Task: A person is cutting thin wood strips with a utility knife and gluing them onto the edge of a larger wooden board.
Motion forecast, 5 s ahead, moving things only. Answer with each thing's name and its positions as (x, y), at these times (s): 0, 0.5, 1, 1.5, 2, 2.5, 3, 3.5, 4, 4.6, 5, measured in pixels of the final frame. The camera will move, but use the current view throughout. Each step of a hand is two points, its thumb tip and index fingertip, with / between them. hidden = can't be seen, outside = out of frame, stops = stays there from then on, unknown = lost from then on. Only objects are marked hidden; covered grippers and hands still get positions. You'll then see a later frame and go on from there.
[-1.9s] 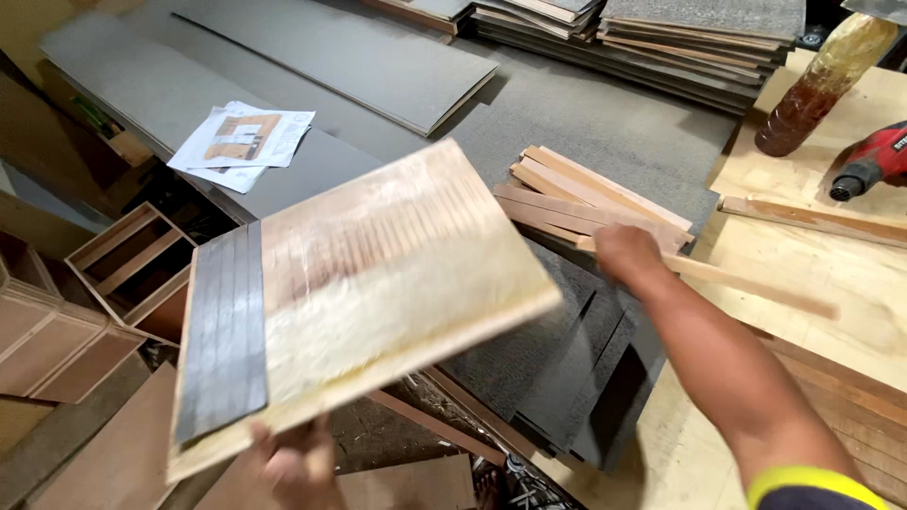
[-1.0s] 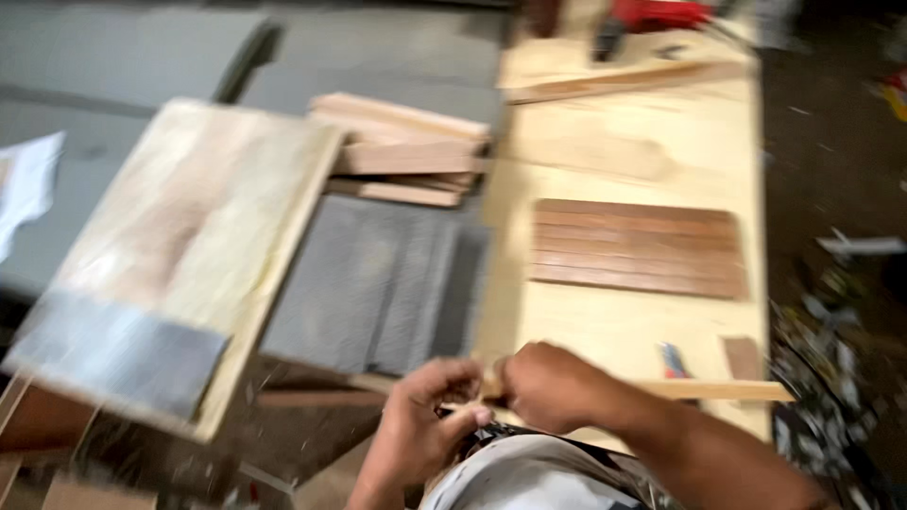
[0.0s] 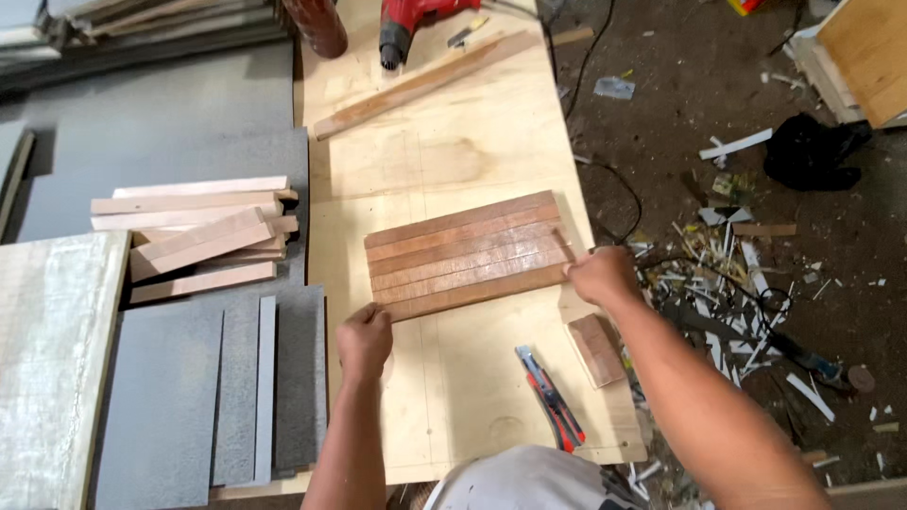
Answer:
thin edge banding strip: (563, 248) (580, 236) (575, 266) (549, 352) (515, 361) (499, 330) (484, 325) (485, 320) stops
narrow wooden slat: (475, 293) (478, 296) (479, 321) (487, 320) stops
left hand: (386, 316)/(378, 309) (385, 319)/(380, 306) (385, 344)/(371, 314) (407, 400)/(405, 380) (410, 396)/(402, 381) (381, 372)/(373, 362) (385, 363)/(381, 353) (382, 361)/(380, 354) (383, 365)/(380, 355) (383, 367)/(381, 356) (382, 363)/(368, 342)
right hand: (567, 277)/(572, 280) (575, 277)/(579, 276) (573, 302)/(592, 294) (497, 367)/(474, 320) (475, 377)/(446, 339) (474, 347)/(462, 328) (458, 341)/(449, 323) (464, 339)/(454, 321) stops

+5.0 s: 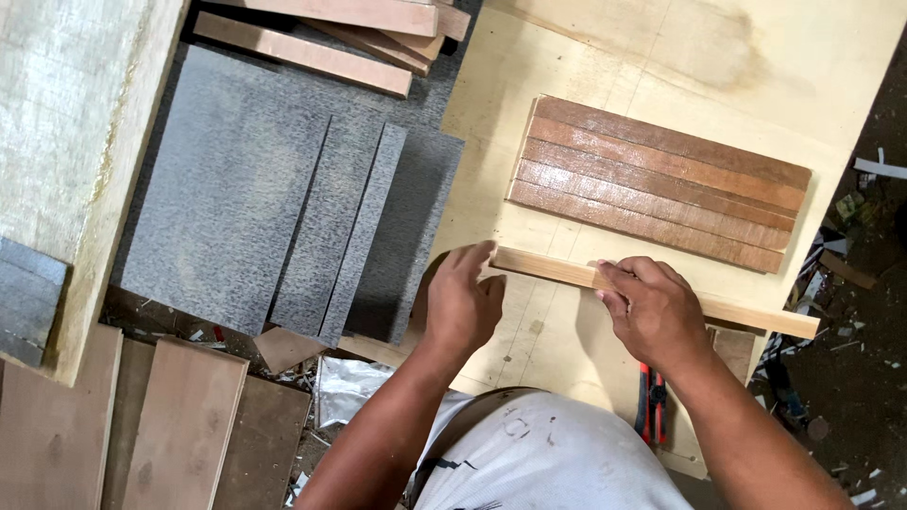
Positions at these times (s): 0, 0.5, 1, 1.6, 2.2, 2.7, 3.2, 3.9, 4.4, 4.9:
thin edge banding strip: (655, 293) (661, 295) (661, 294) (660, 293) (654, 294) (647, 290) (650, 292) (659, 292) (658, 289) (617, 318)
narrow wooden slat: (633, 284) (633, 284) (633, 284) (633, 284) (633, 284) hidden hidden hidden hidden (597, 314)
small wooden block: (731, 351) (731, 351) (731, 351) (731, 351) (731, 351) (731, 351) (731, 351) (731, 351) (731, 351) (787, 370)
left hand: (497, 277)/(491, 244) (517, 273)/(520, 264) (516, 272)/(521, 265) (512, 279)/(524, 253) (601, 288)/(600, 281) (604, 289)/(601, 282) (644, 311)/(650, 276) (678, 304)/(689, 289) (682, 311)/(689, 297) (637, 325)/(642, 298)
right hand: (605, 295)/(601, 271) (604, 297)/(605, 272) (630, 303)/(624, 278) (627, 298)/(621, 279) (647, 309)/(632, 274) (688, 316)/(687, 295) (686, 313)/(682, 299) (754, 327)/(741, 310) (759, 321)/(759, 305) (758, 378)/(807, 360)

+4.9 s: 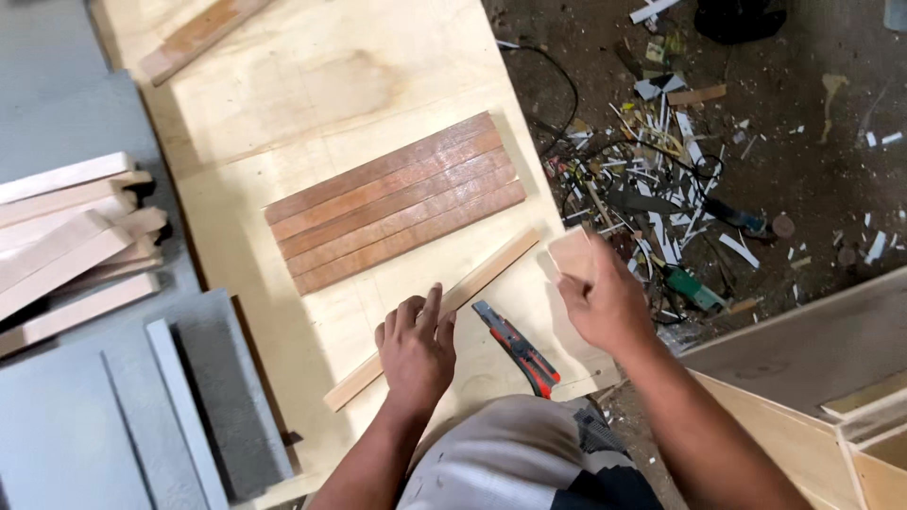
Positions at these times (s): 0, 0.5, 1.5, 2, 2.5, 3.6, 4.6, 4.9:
thin edge banding strip: (434, 317) (419, 336) (415, 328) (402, 338) (429, 318) (392, 404) (386, 411) (385, 410)
narrow wooden slat: (432, 320) (410, 343) (397, 343) (387, 352) (422, 327) (388, 412) (379, 421) (378, 420)
red and black utility knife: (517, 350) (517, 350) (517, 350) (517, 350) hidden (512, 339) (482, 349) (481, 350)
small wooden block: (574, 259) (489, 267) (338, 394) (358, 377) (459, 267) (553, 291) stops
left hand: (452, 310)/(441, 288) (450, 318)/(436, 291) (340, 436)/(331, 398) (344, 450)/(312, 408) (396, 386)/(364, 346) (368, 488)/(341, 479) (434, 339)/(415, 330) (435, 339)/(415, 329)
right hand: (563, 280)/(588, 237) (497, 270)/(504, 224) (338, 409)/(337, 363) (363, 390)/(353, 349) (454, 286)/(461, 236) (521, 378)/(526, 339) (492, 358)/(449, 326) (494, 360)/(449, 329)

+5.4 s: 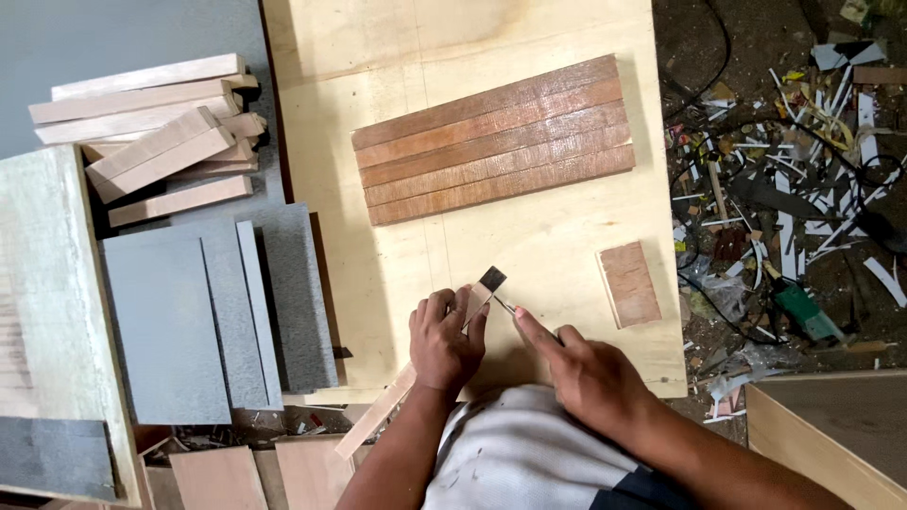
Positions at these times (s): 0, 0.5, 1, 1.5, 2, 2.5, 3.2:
narrow wooden slat: (411, 373) (410, 376) (408, 378) (404, 442) (372, 493) (307, 498) (223, 175)
red and black utility knife: (539, 333) (523, 328) (531, 336) (562, 333) (567, 348) (567, 348) hidden
left hand: (483, 308)/(470, 290) (487, 308)/(468, 293) (483, 309)/(469, 290) (474, 391)/(462, 351) (432, 462)/(427, 423) (410, 487)/(371, 426) outside
right hand: (557, 361)/(521, 314) (537, 340)/(502, 294) (553, 361)/(520, 313) (541, 364)/(540, 343) (664, 351)/(657, 318) (439, 406)/(431, 397) (276, 140)/(289, 141)

